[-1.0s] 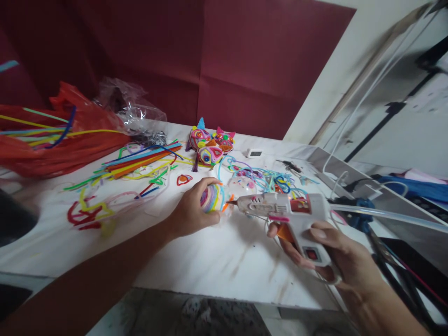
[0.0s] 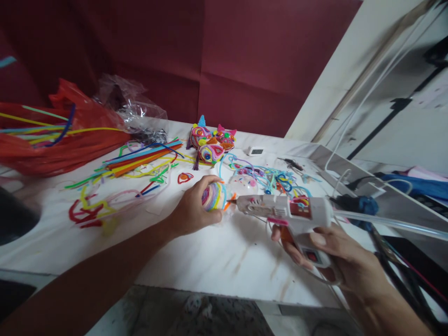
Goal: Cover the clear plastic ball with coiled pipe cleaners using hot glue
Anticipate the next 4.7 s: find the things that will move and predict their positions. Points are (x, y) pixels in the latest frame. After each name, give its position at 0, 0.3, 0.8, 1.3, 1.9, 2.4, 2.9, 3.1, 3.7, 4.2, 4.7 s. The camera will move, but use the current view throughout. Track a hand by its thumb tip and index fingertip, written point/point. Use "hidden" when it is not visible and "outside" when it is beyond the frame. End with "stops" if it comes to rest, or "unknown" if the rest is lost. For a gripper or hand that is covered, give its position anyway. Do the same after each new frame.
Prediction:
white hot glue gun: (294, 217) (296, 219) (296, 219) (298, 221) (300, 222) (301, 223) (302, 223) (303, 225) (304, 224) (305, 219) (311, 221)
right hand: (308, 236)/(281, 241) (308, 234)/(283, 241) (310, 237)/(284, 241) (310, 240)/(289, 248) (314, 244)/(289, 250) (311, 241)/(290, 249) (313, 240)/(293, 251) (314, 244)/(293, 254) (316, 242)/(294, 253) (317, 237)/(297, 250) (325, 239)/(299, 247)

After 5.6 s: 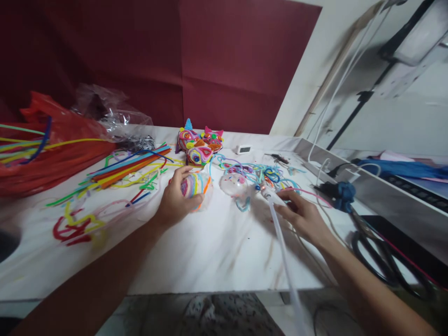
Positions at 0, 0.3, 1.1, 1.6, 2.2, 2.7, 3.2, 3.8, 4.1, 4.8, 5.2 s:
clear plastic ball with rainbow pipe cleaner coils: (197, 189) (195, 186) (206, 198) (207, 199) (208, 200) (209, 203) (207, 200) (209, 201) (208, 201) (210, 199) (211, 198)
left hand: (201, 194)/(192, 169) (200, 192)/(190, 167) (208, 209)/(204, 177) (210, 212)/(206, 180) (211, 215)/(208, 183) (210, 212)/(214, 182) (205, 209)/(213, 180) (204, 211)/(216, 189) stops
right hand: (274, 203)/(274, 200) (274, 204)/(274, 200) (227, 197)/(224, 196) (220, 195)/(219, 197) (220, 200)/(223, 196) (218, 206)/(231, 186) (213, 199)/(227, 183) (214, 199)/(228, 187) (213, 200)/(228, 189) (212, 200)/(230, 194) (214, 199)/(232, 193)

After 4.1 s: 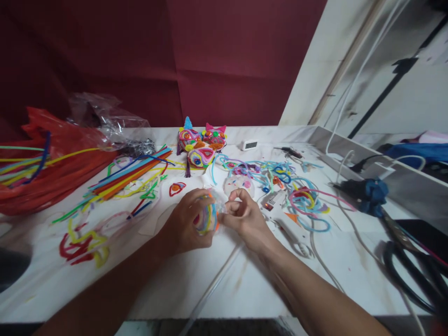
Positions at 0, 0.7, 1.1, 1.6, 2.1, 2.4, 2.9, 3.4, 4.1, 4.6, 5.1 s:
clear plastic ball with rainbow pipe cleaner coils: (209, 216) (211, 213) (212, 211) (212, 212) (210, 213) (209, 213) (210, 214) (209, 210) (211, 205) (207, 208) (207, 207)
white hot glue gun: (279, 215) (279, 215) (279, 215) (279, 215) (279, 215) (279, 215) (279, 215) (279, 215) (279, 215) (279, 215) (272, 204)
left hand: (206, 226)/(215, 202) (206, 228)/(217, 202) (208, 227)/(219, 202) (207, 226)/(215, 197) (207, 228)/(217, 201) (207, 229)/(217, 201) (211, 227)/(220, 201) (210, 220)/(215, 187) (212, 211)/(220, 190) (208, 219)/(217, 194) (205, 216)/(213, 191)
right hand: (212, 217)/(230, 200) (212, 216)/(233, 204) (214, 215)/(235, 203) (213, 215)/(232, 200) (213, 218)/(231, 202) (212, 218)/(233, 202) (212, 214)/(235, 200) (216, 213)/(236, 199) (215, 214)/(235, 200) (208, 221)/(226, 203) (267, 221)/(261, 213)

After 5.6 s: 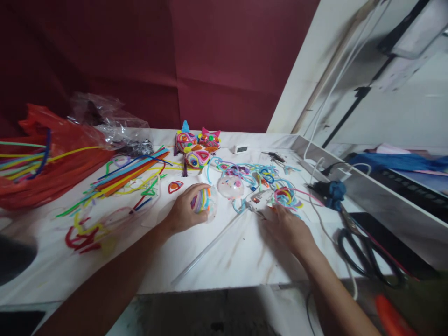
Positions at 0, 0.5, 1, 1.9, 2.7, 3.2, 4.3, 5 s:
white hot glue gun: (264, 203) (272, 196) (278, 189) (297, 178) (268, 198) (260, 199) (254, 199) (253, 199)
right hand: (269, 221)/(271, 212) (279, 212)/(283, 202) (275, 205)/(283, 192) (289, 192)/(300, 199) (268, 209)/(265, 226) (262, 210)/(254, 223) (254, 211)/(261, 233) (253, 211)/(257, 232)

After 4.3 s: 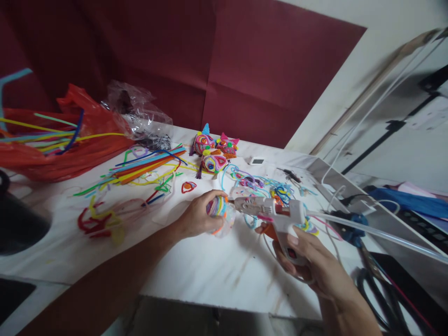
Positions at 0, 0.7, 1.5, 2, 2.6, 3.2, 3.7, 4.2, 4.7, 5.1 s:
white hot glue gun: (277, 216) (277, 216) (278, 217) (278, 215) (280, 217) (282, 219) (285, 219) (289, 224) (291, 227) (298, 226)
left hand: (218, 220)/(227, 198) (220, 221)/(227, 200) (219, 221)/(227, 200) (222, 222)/(228, 201) (221, 222)/(228, 201) (223, 223)/(228, 201) (223, 224)/(229, 203) (223, 227)/(231, 203) (225, 229)/(231, 204) (227, 230)/(233, 204)
right hand: (285, 230)/(283, 255) (285, 230)/(279, 253) (286, 232)/(278, 252) (285, 229)/(276, 246) (287, 231)/(269, 245) (290, 234)/(277, 255) (292, 233)/(270, 245) (298, 241)/(275, 255) (299, 243)/(281, 261) (309, 242)/(300, 269)

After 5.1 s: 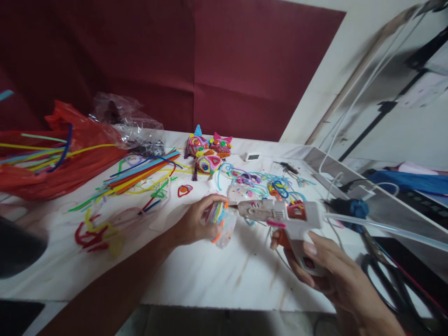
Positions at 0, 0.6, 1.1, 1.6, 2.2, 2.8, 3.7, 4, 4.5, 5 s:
clear plastic ball with rainbow pipe cleaner coils: (219, 219) (212, 205) (207, 198) (214, 206) (216, 211) (217, 212) stops
white hot glue gun: (290, 220) (284, 210) (258, 230) (257, 241) stops
left hand: (223, 230)/(228, 204) (216, 213)/(216, 190) (208, 203)/(208, 183) (214, 219)/(222, 196) (214, 221)/(225, 202) (214, 225)/(227, 205) stops
right hand: (300, 236)/(297, 263) (297, 222)/(300, 247) (259, 232)/(265, 246) (242, 210)/(242, 207) (222, 207)/(232, 192) (222, 211)/(232, 196) (230, 211)/(233, 197) stops

